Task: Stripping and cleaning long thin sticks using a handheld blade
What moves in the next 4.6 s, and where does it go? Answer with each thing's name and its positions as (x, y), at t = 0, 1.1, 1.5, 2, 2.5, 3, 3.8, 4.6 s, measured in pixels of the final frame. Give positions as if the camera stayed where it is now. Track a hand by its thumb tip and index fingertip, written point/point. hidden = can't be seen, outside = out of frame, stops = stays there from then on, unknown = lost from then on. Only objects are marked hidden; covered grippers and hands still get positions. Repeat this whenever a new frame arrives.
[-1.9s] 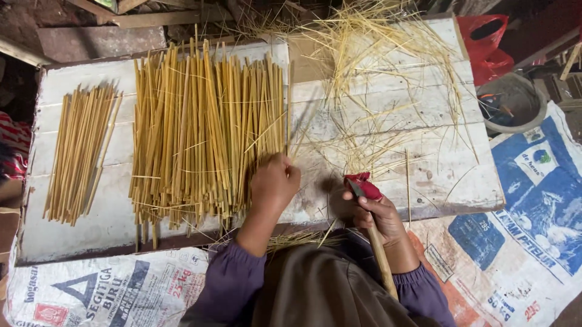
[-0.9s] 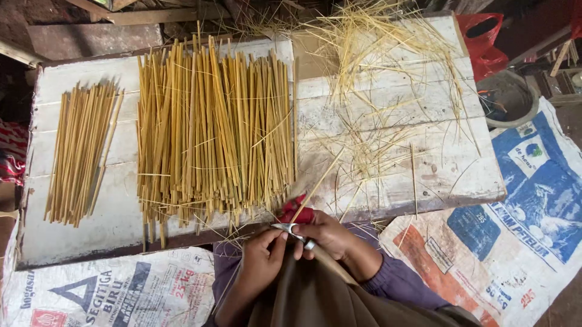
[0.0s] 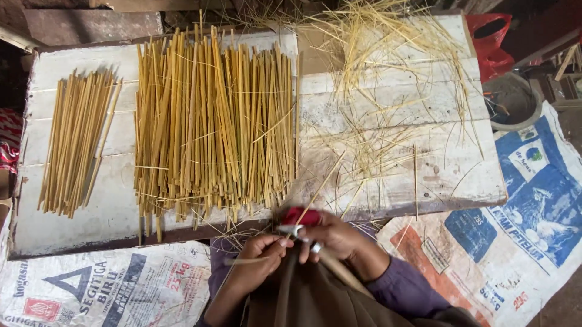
wooden-handled knife: (327, 258) (383, 214) (366, 222) (374, 213) (371, 221) (367, 223) (329, 239) (332, 243)
thin bamboo stick: (312, 201) (316, 202) (311, 202) (310, 203) (308, 208) (306, 206) (283, 215) (277, 235)
left hand: (285, 242)/(293, 249) (282, 242)/(285, 239) (279, 242)/(281, 239) (281, 241)/(280, 239) (276, 244)/(274, 243) (272, 239)/(272, 238) (274, 224)/(271, 224) (285, 229)/(287, 226)
right hand: (299, 234)/(285, 219) (360, 164)/(347, 154) (340, 180)/(325, 161) (350, 170)/(335, 152) (347, 176)/(336, 168) (342, 181)/(328, 165) (300, 209)/(288, 197) (303, 213)/(290, 196)

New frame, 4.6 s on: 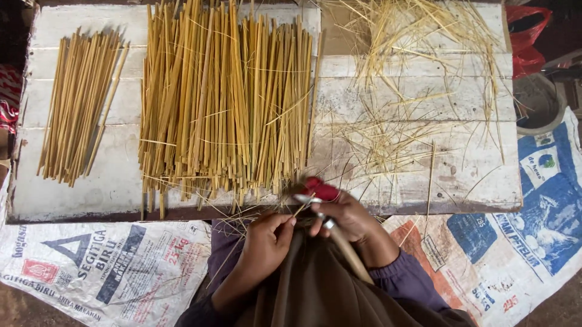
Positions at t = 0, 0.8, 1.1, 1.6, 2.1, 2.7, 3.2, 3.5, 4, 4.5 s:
wooden-handled knife: (339, 240) (391, 240) (355, 233) (349, 237) (338, 242) (379, 218) (366, 227) (369, 214) (372, 209) (362, 230)
thin bamboo stick: (284, 227) (249, 172) (279, 200) (302, 200) (311, 198) (313, 202) (311, 202) (310, 204) (311, 202) (309, 199)
left hand: (293, 222)/(294, 219) (257, 178)/(269, 174) (281, 202)/(289, 192) (285, 219)/(285, 212) (288, 222)/(288, 213) (280, 237)/(284, 234) (279, 237)/(283, 236) (277, 241)/(281, 237) (277, 242)/(286, 230) (278, 239)/(283, 232)
right hand: (312, 207)/(300, 187) (381, 196)/(372, 172) (340, 184)/(330, 182) (329, 193)/(322, 181) (315, 208)/(301, 192) (358, 171)/(347, 148) (344, 184)/(329, 157) (350, 174)/(338, 160) (354, 162)/(340, 148) (338, 179)/(319, 161)

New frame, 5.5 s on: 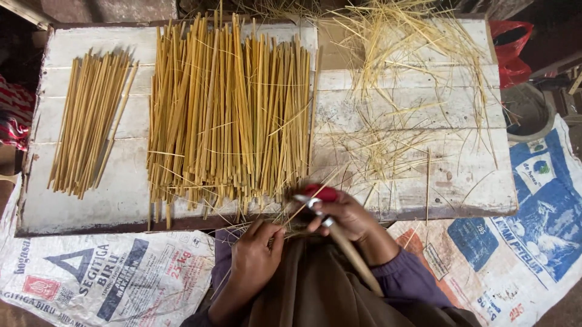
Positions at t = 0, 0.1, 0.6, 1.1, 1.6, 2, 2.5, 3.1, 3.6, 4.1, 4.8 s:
wooden-handled knife: (340, 240) (359, 229) (356, 232) (356, 229) (331, 251) (388, 234) (384, 237) (389, 219) (361, 231) (381, 208) (345, 212)
thin bamboo stick: (301, 208) (305, 207) (302, 208) (282, 230) (278, 235) (250, 260) (347, 193) (327, 202) (304, 198) (297, 204) (102, 137)
left hand: (280, 230)/(278, 232) (276, 236)/(274, 238) (271, 233)/(270, 240) (281, 235)/(283, 228) (286, 232)/(286, 228) (259, 235)/(262, 233) (293, 265)/(277, 216) (275, 254)/(279, 252) (279, 229)/(282, 225) (245, 249)/(246, 244) (105, 183)/(88, 180)
right hand: (316, 208)/(301, 193) (336, 191)/(325, 180) (331, 195)/(321, 177) (336, 188)/(326, 177) (301, 223)/(296, 220) (423, 166)/(360, 155) (366, 190)/(352, 180) (371, 174)/(361, 157) (342, 192)/(327, 167) (362, 166)/(352, 151) (325, 170)/(316, 156)

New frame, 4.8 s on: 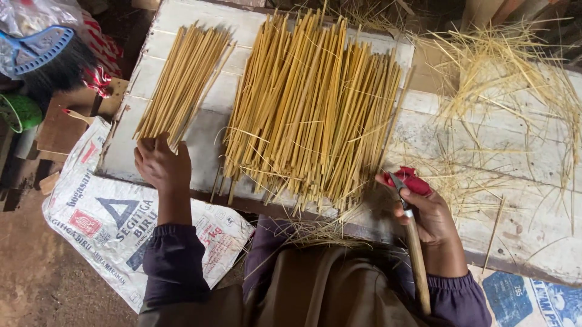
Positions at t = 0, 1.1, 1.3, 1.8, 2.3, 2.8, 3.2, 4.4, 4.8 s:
wooden-handled knife: (412, 238) (425, 264) (436, 275) (447, 273) (466, 260) (497, 257) (467, 252) (382, 272) (445, 263)
thin bamboo stick: (397, 118) (397, 118) (393, 122) (427, 216) (410, 222) (405, 211) (404, 218) (394, 209) (390, 214)
left hand: (180, 147)/(168, 140) (400, 190)/(401, 181) (378, 172)/(376, 169) (365, 248)/(364, 234) (349, 252)/(354, 244) (346, 247)/(349, 242) (344, 248)/(346, 244) (342, 248)/(349, 237) (341, 251)/(348, 245)
right hand: (400, 191)/(394, 175) (420, 221)/(413, 215) (434, 233)/(427, 231) (442, 218)/(430, 201) (456, 203)/(443, 188) (502, 196)/(498, 176) (461, 193)/(445, 178) (361, 241)/(354, 233) (430, 211)/(422, 177)

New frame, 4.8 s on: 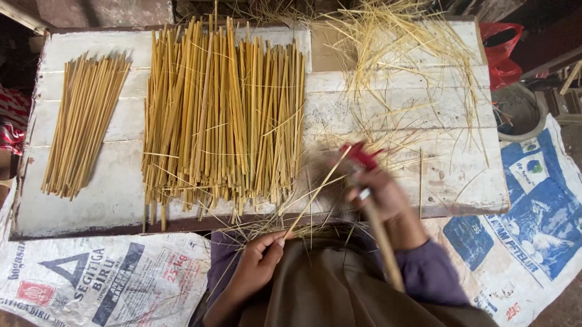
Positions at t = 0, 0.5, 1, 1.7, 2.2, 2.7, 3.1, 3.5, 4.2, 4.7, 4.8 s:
wooden-handled knife: (376, 224) (351, 235) (324, 251) (345, 240) (387, 216) (370, 218) (341, 246) (358, 231) (361, 222) (375, 220) (356, 232)
thin bamboo stick: (316, 193) (322, 192) (322, 193) (319, 194) (303, 196) (317, 201) (317, 197) (315, 197) (314, 195) (307, 206) (306, 204)
left hand: (284, 242)/(291, 234) (285, 242)/(289, 237) (286, 236)/(288, 229) (280, 242)/(282, 239) (268, 241)/(270, 234) (278, 242)/(280, 238) (285, 237)/(287, 233) (280, 239)/(281, 237) (277, 235)/(278, 233) (269, 244)/(268, 241) (271, 237)/(271, 235)
right hand: (351, 180)/(340, 150) (327, 202)/(313, 185) (298, 227)/(288, 216) (314, 208)/(300, 187) (372, 167)/(361, 151) (348, 174)/(335, 159) (309, 219)/(303, 215) (335, 189)/(325, 174) (338, 182)/(326, 165) (353, 177)/(344, 162) (330, 188)/(319, 173)

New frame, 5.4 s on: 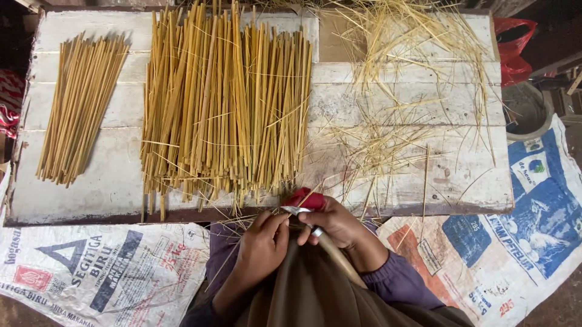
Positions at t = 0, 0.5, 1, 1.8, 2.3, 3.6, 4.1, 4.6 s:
wooden-handled knife: (327, 246) (348, 236) (356, 233) (389, 239) (373, 232) (331, 247) (328, 252) (337, 241)
thin bamboo stick: (285, 221) (285, 227) (287, 231) (238, 178) (305, 195) (313, 195) (308, 204) (306, 205)
left hand: (284, 224)/(287, 214) (288, 226)/(288, 225) (291, 232)/(293, 231) (260, 188)/(264, 181) (228, 233)/(233, 210) (282, 229)/(287, 221) (284, 233)/(289, 226) (282, 235)/(287, 230)
right hand: (298, 218)/(290, 205) (321, 199)/(314, 187) (332, 188)/(324, 173) (381, 195)/(369, 176) (356, 182)/(350, 179) (305, 216)/(294, 201) (299, 224)/(295, 218) (312, 208)/(299, 195)

